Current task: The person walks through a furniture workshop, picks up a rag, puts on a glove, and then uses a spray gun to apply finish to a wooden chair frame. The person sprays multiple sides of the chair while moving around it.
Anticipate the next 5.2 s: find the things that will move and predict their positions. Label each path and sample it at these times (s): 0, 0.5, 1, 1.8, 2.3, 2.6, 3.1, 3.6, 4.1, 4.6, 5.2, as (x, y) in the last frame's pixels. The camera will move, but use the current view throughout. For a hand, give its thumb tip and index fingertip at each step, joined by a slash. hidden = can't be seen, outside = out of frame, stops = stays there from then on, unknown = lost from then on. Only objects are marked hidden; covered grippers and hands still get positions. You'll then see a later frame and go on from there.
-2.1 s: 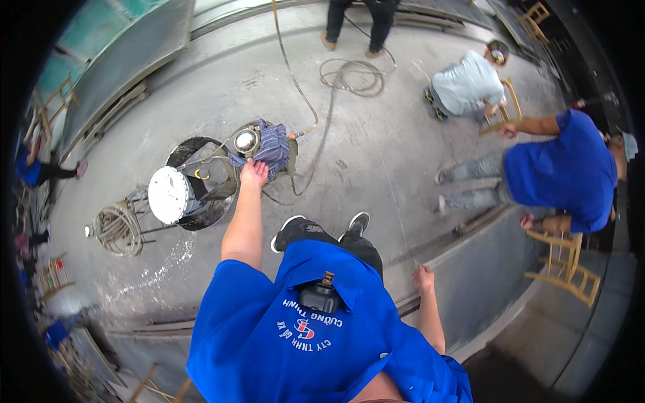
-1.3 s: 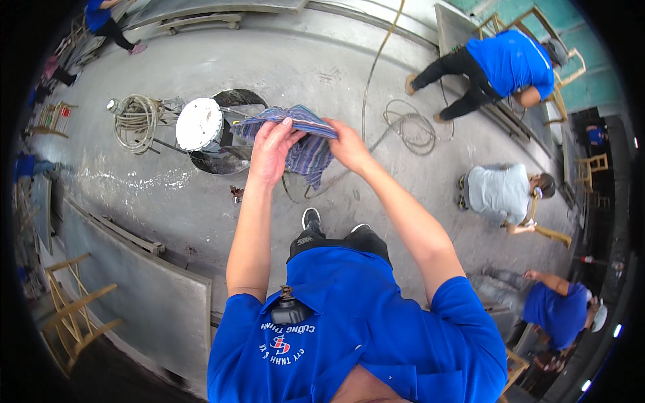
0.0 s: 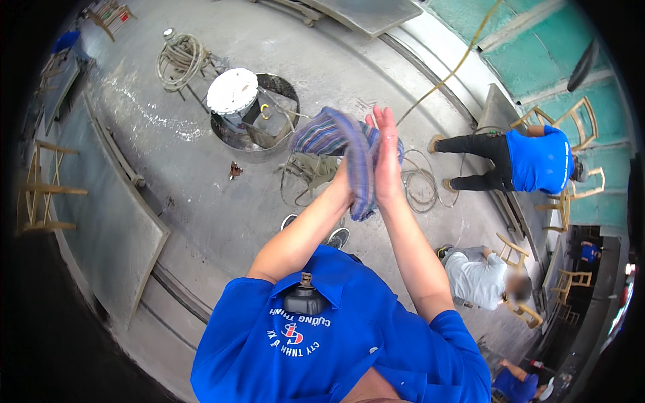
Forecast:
purple striped rag: (345, 151) (351, 152) (370, 176) (374, 171) (380, 150) (370, 154) (403, 174) (463, 197) (424, 172) (413, 211) (404, 160)
left hand: (381, 141)/(385, 125) (385, 146)/(393, 130) (378, 145)/(386, 145) (393, 147)/(405, 145) (370, 129)/(389, 128) (379, 145)/(388, 137) (409, 144)/(428, 148) (372, 159)/(383, 162) (407, 172)/(412, 166) (457, 179)/(445, 132) (389, 136)/(382, 103)
right hand: (390, 129)/(384, 109) (390, 143)/(403, 122) (379, 173)/(391, 144) (440, 118)/(419, 107) (366, 176)/(377, 142) (384, 172)/(404, 146) (430, 164)/(416, 153) (496, 174)/(478, 158) (445, 143)/(423, 139) (391, 190)/(388, 159) (395, 166)/(388, 140)

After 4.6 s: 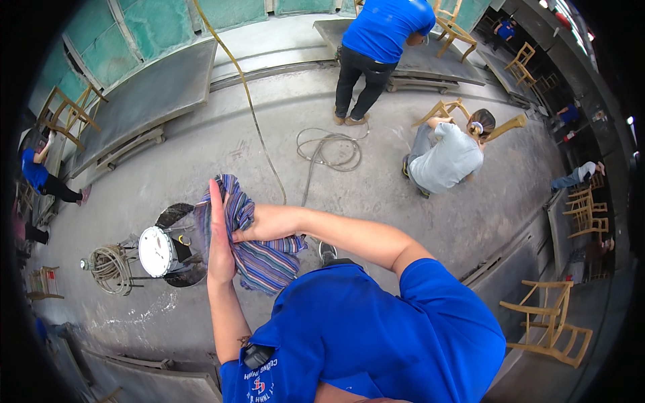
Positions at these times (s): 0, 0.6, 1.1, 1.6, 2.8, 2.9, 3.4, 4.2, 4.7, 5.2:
purple striped rag: (252, 240) (216, 215) (215, 207) (216, 260) (217, 226) (222, 225) (204, 227) (222, 242) stops
left hand: (213, 223)/(211, 181) (204, 216)/(183, 205) (222, 223)/(208, 213) (258, 219)/(256, 203) (217, 191)/(212, 174) (210, 193)/(213, 175) (233, 229)/(211, 202) (224, 238)/(223, 241) (248, 273)/(244, 276) (287, 214)/(286, 216)
right hand: (233, 242)/(220, 224) (220, 228)/(209, 215) (219, 199)/(212, 195) (221, 272)/(214, 253) (229, 194)/(238, 169) (231, 186)/(247, 174) (230, 158)/(220, 175) (336, 235)/(340, 240) (394, 283)/(396, 286) (394, 226)/(393, 232)

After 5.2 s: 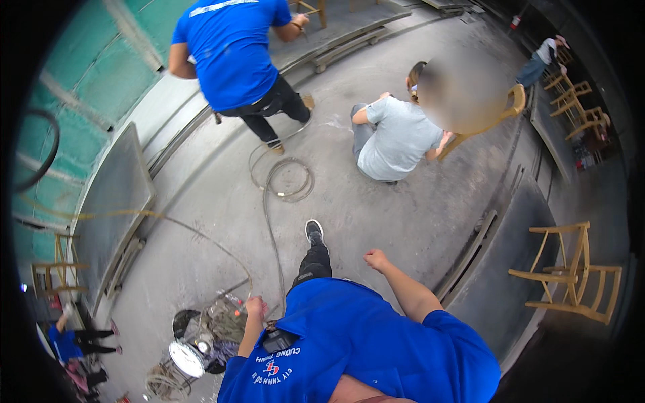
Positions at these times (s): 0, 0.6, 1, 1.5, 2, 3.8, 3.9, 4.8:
left hand: (259, 295)/(260, 296) (273, 184)/(274, 186) (266, 202)/(267, 205) (276, 163)/(277, 166) (254, 199)/(252, 202) (326, 96)/(327, 101) (332, 88)/(333, 92) (375, 66)/(379, 69)
right hand: (364, 256)/(365, 259) (368, 201)/(368, 203) (325, 153)/(325, 153) (327, 147)/(329, 147) (369, 180)/(370, 182) (406, 91)/(406, 96) (406, 85)/(405, 90) (406, 37)/(407, 39)

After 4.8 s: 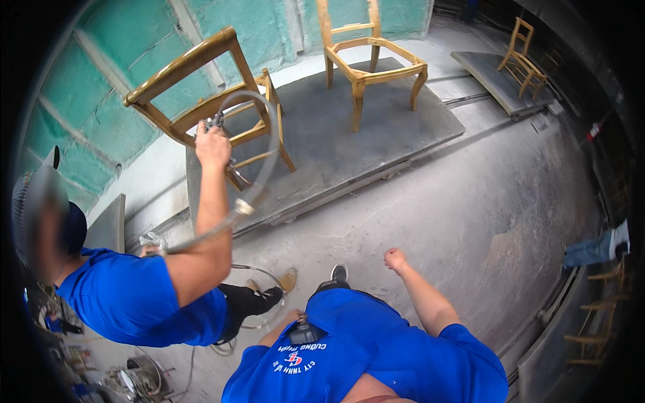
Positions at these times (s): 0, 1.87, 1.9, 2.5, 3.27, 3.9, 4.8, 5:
left hand: (297, 301)/(301, 305) (399, 274)/(399, 277) (398, 271)/(397, 274) (401, 272)/(397, 276) (397, 268)/(398, 269) (397, 275)/(397, 277) (393, 278)/(392, 281) (392, 277)/(392, 281)
right hand: (384, 254)/(384, 256) (465, 219)/(464, 221) (466, 219)/(466, 221) (452, 217)/(451, 218) (455, 223)/(454, 225) (453, 227)/(452, 229) stops

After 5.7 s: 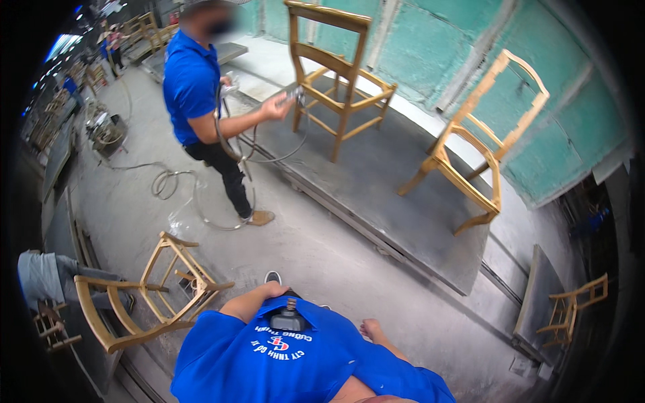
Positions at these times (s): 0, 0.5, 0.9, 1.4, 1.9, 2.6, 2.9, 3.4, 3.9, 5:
left hand: (289, 287)/(279, 292) (267, 280)/(264, 286) (208, 308)/(212, 281) (215, 293)/(226, 275) (247, 260)/(246, 257) (232, 302)/(232, 305) (233, 291)/(235, 295) (230, 279)/(232, 281) (228, 282)/(230, 283) (237, 280)/(235, 283)
right hand: (362, 321)/(361, 322) (345, 294)/(345, 295) (333, 275)/(335, 276) (328, 279)/(329, 280) (324, 279)/(325, 280) (319, 278)/(322, 280) (315, 274)/(318, 276) (311, 276)/(314, 278) (308, 272)/(311, 274) (304, 270)/(306, 271)

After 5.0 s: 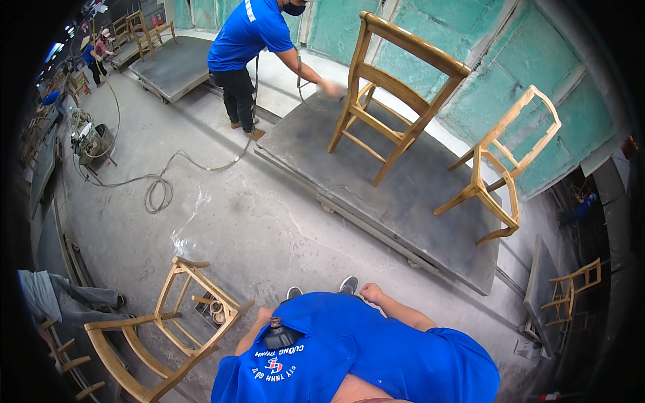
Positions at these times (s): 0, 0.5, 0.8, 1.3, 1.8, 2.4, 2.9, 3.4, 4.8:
metal spray gun with hose: (338, 59) (338, 59) (338, 59) (338, 59) (338, 59) (338, 59) (338, 59) (338, 59) (318, 147)
crumpled white cloth: (267, 33) (267, 33) (267, 33) (267, 33) (267, 33) (267, 33) (267, 33) (267, 33) (225, 70)
left hand: (277, 308)/(274, 310) (272, 307)/(270, 306) (260, 304)/(262, 306) (246, 282)/(249, 285) (224, 271)/(229, 274) (208, 229)/(210, 234) (196, 172)/(199, 174) (195, 215)/(198, 215) (214, 77)/(214, 79)
right hand: (359, 291)/(360, 292) (359, 285)/(359, 286) (358, 283)/(360, 284) (314, 209)/(314, 211) (302, 79)/(303, 80) (353, 69)/(357, 74) (328, 71)/(337, 85) (241, 100)/(237, 103) (299, 109)/(292, 114)

